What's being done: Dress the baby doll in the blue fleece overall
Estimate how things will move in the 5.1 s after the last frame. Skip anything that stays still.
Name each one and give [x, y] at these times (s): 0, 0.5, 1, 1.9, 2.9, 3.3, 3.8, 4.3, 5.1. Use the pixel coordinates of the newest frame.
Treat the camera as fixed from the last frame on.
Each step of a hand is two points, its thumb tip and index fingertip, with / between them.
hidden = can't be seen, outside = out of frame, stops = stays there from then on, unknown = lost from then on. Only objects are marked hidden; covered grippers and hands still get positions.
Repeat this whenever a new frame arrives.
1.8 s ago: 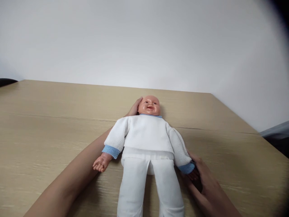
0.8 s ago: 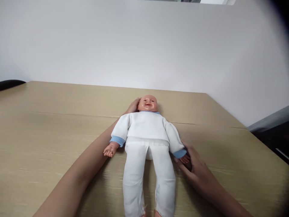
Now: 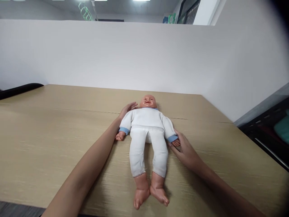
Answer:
blue fleece overall: hidden outside outside outside hidden [168, 159] [165, 134] [157, 126] [150, 128]
left hand: [134, 103]/[137, 102] [124, 113]/[124, 116] outside outside [191, 192]/[188, 157] [186, 148]/[173, 115] [154, 120]/[155, 115] [158, 116]/[163, 99] [155, 118]/[154, 113]
right hand: [169, 142]/[171, 130] [184, 159]/[186, 144] outside outside unknown

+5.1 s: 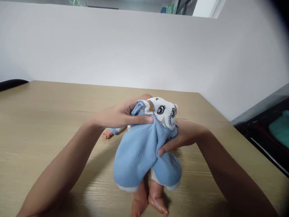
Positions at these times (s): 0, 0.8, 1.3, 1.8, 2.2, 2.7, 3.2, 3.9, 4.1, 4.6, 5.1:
blue fleece overall: [147, 140] [151, 139] [152, 136] [155, 137] [159, 172] [156, 183] [150, 179] [149, 179] [146, 194] [142, 197] [143, 191]
left hand: [153, 127]/[152, 119] [127, 148]/[137, 125] [142, 133]/[136, 131] [139, 135]/[128, 130] [154, 167]/[138, 181] [144, 180]/[140, 163] [135, 174]/[132, 158] [138, 174]/[138, 165] [135, 187]/[135, 175] [130, 191]/[130, 183] [128, 181]/[130, 162]
right hand: [163, 158]/[149, 135] [173, 143]/[159, 131] [174, 163]/[147, 139] [171, 146]/[144, 129] outside/[141, 163] [159, 185]/[154, 172] [152, 179]/[149, 146] [153, 175]/[158, 177] [149, 190]/[153, 189] [145, 193]/[149, 192] [143, 188]/[151, 191]

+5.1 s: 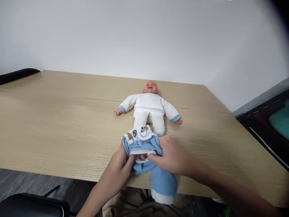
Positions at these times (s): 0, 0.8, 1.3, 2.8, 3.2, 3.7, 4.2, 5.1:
blue fleece overall: [148, 157] [148, 162] [147, 145] [156, 144] [159, 143] [163, 146] [164, 146] [161, 136]
left hand: [136, 149]/[137, 138] [136, 161]/[137, 148] [133, 140]/[134, 133] [163, 135]/[162, 127] [160, 141]/[160, 137] [159, 152]/[159, 147] [160, 143]/[158, 142] [153, 144]/[160, 139]
right hand: [148, 155]/[154, 157] [150, 159]/[144, 142] [150, 145]/[147, 138] [167, 147]/[163, 141] [169, 132]/[161, 130] [170, 138]/[168, 138] [178, 145]/[164, 138] [179, 149]/[165, 148]

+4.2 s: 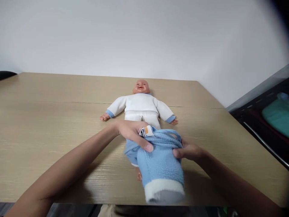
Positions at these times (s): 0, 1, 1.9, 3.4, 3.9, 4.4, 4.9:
blue fleece overall: [156, 157] [153, 143] [150, 157] [153, 153] [152, 150] [147, 143] [143, 140]
left hand: [151, 155]/[149, 152] [144, 154]/[153, 147] [153, 152]/[160, 145] [153, 160]/[159, 138] [152, 157]/[154, 145] [136, 145]/[137, 138] [130, 130]/[128, 131]
right hand: [172, 155]/[157, 145] [172, 161]/[158, 157] [153, 167]/[155, 175] [164, 162]/[172, 148] [166, 161]/[165, 146] [163, 129]/[161, 130] [157, 125]/[155, 124]

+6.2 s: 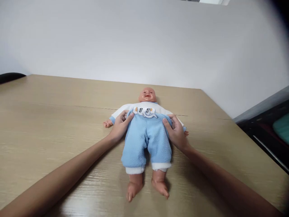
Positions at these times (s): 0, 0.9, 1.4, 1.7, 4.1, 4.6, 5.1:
baby doll: [147, 119] [147, 119] [147, 119] [147, 119] [150, 121] [149, 124] [148, 125]
blue fleece overall: [147, 136] [147, 136] [147, 141] [148, 139] [151, 140] [149, 143] [147, 144]
left hand: [136, 113]/[134, 115] [132, 116]/[134, 119] [136, 118]/[134, 119] [137, 116]/[135, 122] [130, 126]/[135, 124] [128, 123]/[129, 121] [128, 124]/[129, 126]
right hand: [164, 118]/[164, 120] [168, 121]/[163, 120] [161, 126]/[162, 124] [159, 118]/[159, 119] unknown

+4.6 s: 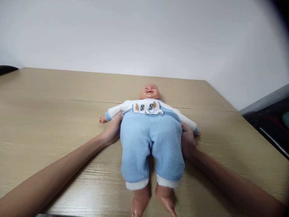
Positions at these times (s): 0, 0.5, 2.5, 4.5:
left hand: [128, 117]/[129, 115] [129, 117]/[129, 120] [132, 113]/[131, 116] [126, 108]/[124, 109]

